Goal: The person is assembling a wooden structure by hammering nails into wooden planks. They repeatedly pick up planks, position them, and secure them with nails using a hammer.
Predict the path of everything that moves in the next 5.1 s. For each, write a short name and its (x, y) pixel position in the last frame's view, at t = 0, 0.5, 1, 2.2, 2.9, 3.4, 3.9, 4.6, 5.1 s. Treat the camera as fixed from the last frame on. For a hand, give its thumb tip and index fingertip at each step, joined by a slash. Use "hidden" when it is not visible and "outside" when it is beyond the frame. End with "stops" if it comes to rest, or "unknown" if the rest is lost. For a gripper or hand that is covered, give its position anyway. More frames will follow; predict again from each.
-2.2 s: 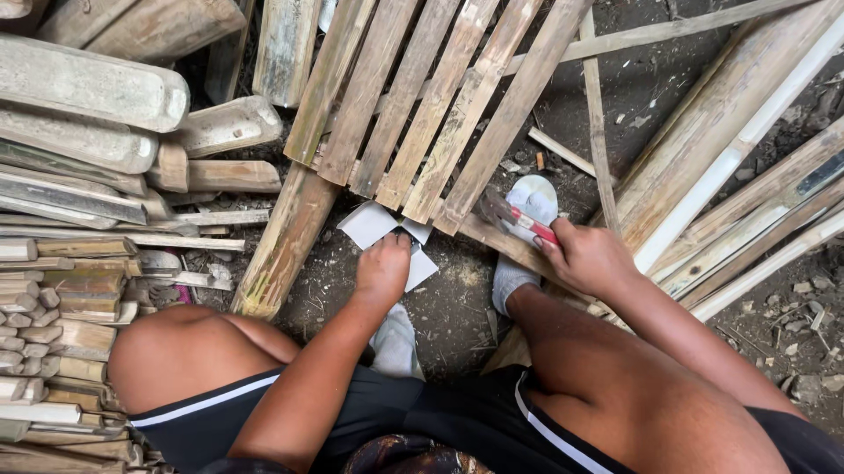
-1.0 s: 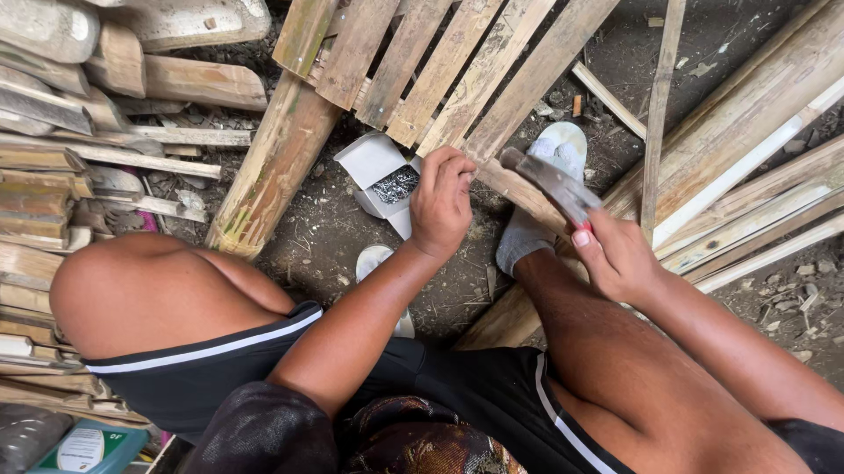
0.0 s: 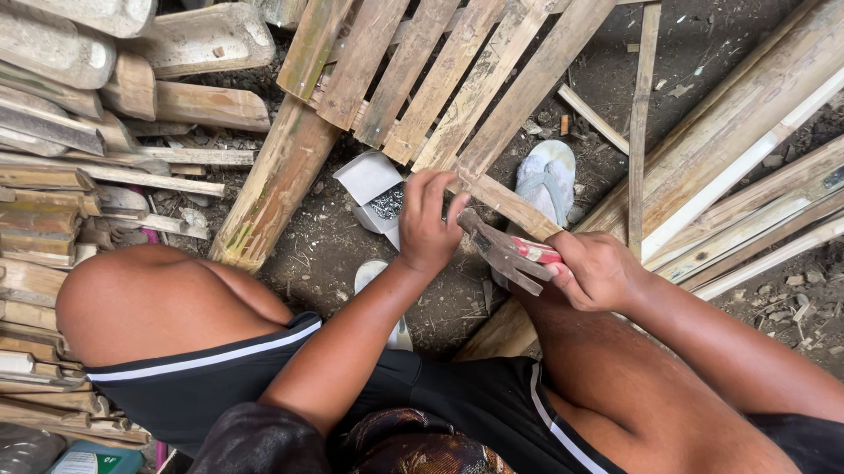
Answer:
claw hammer with red and blue handle: (531, 252) (542, 266) (561, 318) (555, 297) (571, 322) (533, 227) (579, 337) (571, 90) (505, 64)
left hand: (455, 196)/(450, 176) (469, 196)/(443, 176) (465, 197)/(438, 177) (459, 200)/(437, 178) (461, 199)/(436, 181) (398, 162)/(392, 154) (419, 150)/(419, 153) (403, 167)/(389, 152) (464, 143)/(427, 78)
right hand: (550, 263)/(557, 255) (553, 269)/(554, 253) (552, 286)/(552, 275) (541, 262)/(551, 250) (550, 267)/(558, 252) (538, 250)/(553, 237) (545, 289)/(553, 271) (519, 153)/(524, 108) (739, 223)/(747, 216)

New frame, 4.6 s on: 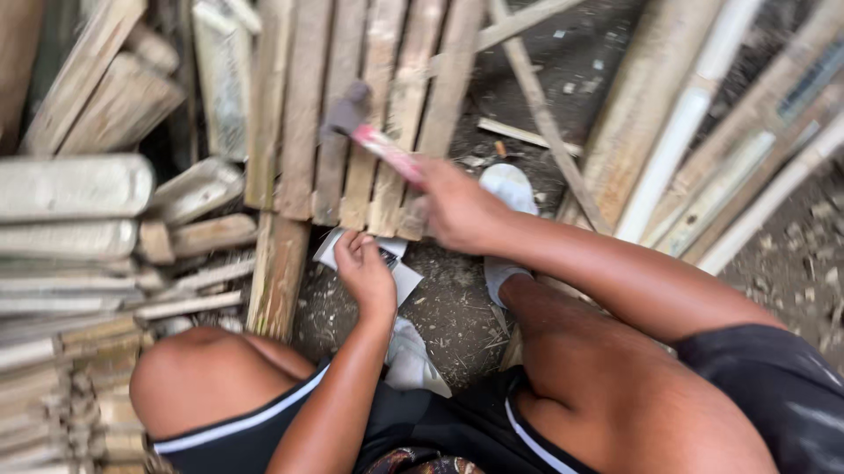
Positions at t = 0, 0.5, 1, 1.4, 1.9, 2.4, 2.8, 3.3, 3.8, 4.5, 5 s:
claw hammer with red and blue handle: (396, 158) (375, 147) (396, 137) (374, 142) (374, 142) (374, 142) (374, 142) (374, 142) (383, 132) (647, 38) outside
long flat bamboo slat: (765, 99) (765, 99) (712, 127) (755, 121) (649, 8) (530, 47) (517, 87) (530, 43) (530, 43) (530, 43) outside
left hand: (369, 238)/(356, 230) (396, 205)/(342, 172) (416, 185)/(396, 153) (566, 168)/(587, 122) (560, 138)/(535, 98) (443, 225)/(441, 209) (404, 266)/(397, 262) (395, 267)/(395, 264) (400, 266)/(396, 264) (433, 199)/(432, 188) outside
right hand: (427, 200)/(419, 165) (701, 172)/(706, 163) (671, 173)/(687, 180) (757, 156)/(774, 140) (696, 86)/(704, 65) (514, 107)/(507, 106) (518, 102)/(516, 106) (468, 124)/(466, 107) (367, 187)/(380, 168) (606, 117)/(597, 93) (708, 28)/(689, 22)

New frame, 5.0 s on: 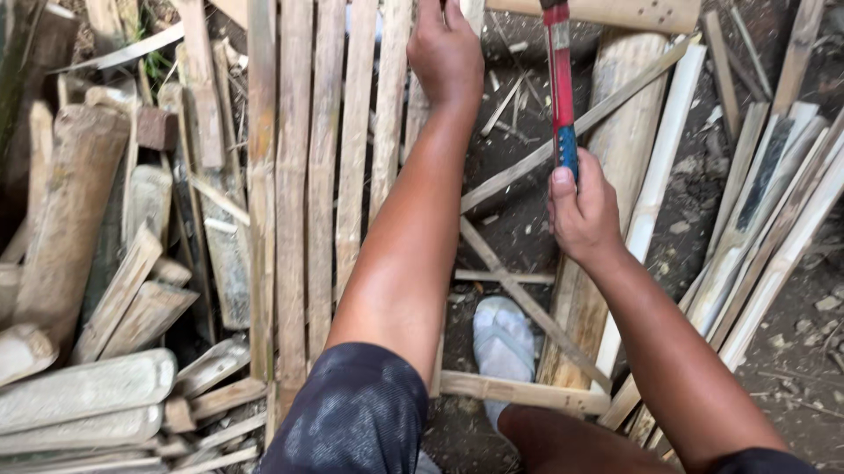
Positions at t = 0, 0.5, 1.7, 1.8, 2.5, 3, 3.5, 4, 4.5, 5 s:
claw hammer with red and blue handle: (562, 86) (538, 46) (559, 117) (554, 116) (542, 55) (539, 40) (540, 35) (627, 43) (686, 76) (724, 97)
long flat bamboo slat: (471, 16) (459, 166) (447, 180) (448, 183) (449, 177) (446, 179) stops
left hand: (450, 5)/outside outside (478, 74)/(444, 42) (476, 77)/(444, 44) (484, 49)/(445, 38) (482, 52)/(442, 37) (480, 50)/(440, 37) (479, 49)/(441, 36) (482, 78)/(452, 35) (465, 106)/(462, 51)
right hand: (557, 172)/(555, 162) (533, 138)/(538, 130) (551, 188)/(540, 197) (546, 185)/(539, 194) (537, 148)/(535, 155) (529, 130)/(525, 143) (529, 139)/(531, 151) (567, 161)/(554, 152) (586, 177)/(578, 143) (592, 151)/(574, 129)

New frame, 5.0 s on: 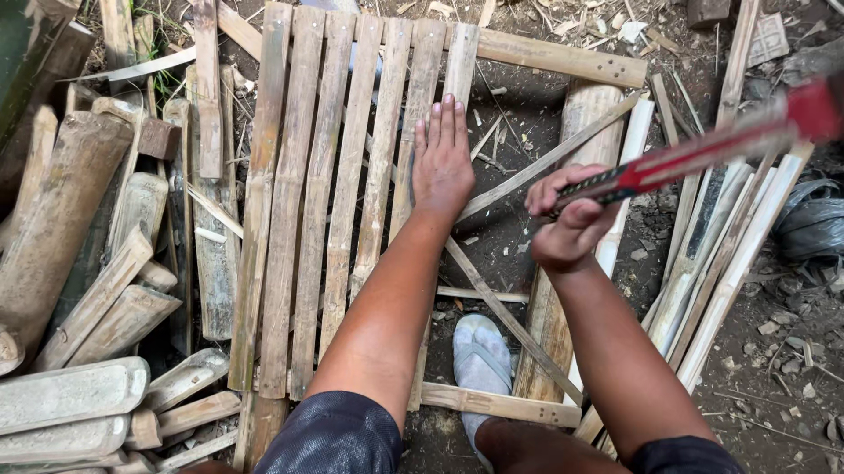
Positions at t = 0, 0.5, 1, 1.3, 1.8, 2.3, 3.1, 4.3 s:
claw hammer with red and blue handle: (686, 158) (514, 96) (524, 104) (519, 218) (545, 373) (530, 366) (544, 375) (532, 358)
left hand: (457, 148)/(455, 100) (458, 151)/(455, 104) (397, 326)/(394, 315) (387, 412)/(384, 414) (393, 408)/(389, 413) (398, 415)/(392, 414) (438, 358)/(423, 340) (453, 367)/(424, 360)
right hand: (574, 196)/(558, 175) (518, 153)/(526, 156) (517, 153)/(520, 167) (513, 249)/(524, 257) (543, 387)/(547, 377) (536, 379)/(549, 373) (545, 389)/(545, 377) (531, 370)/(540, 365)

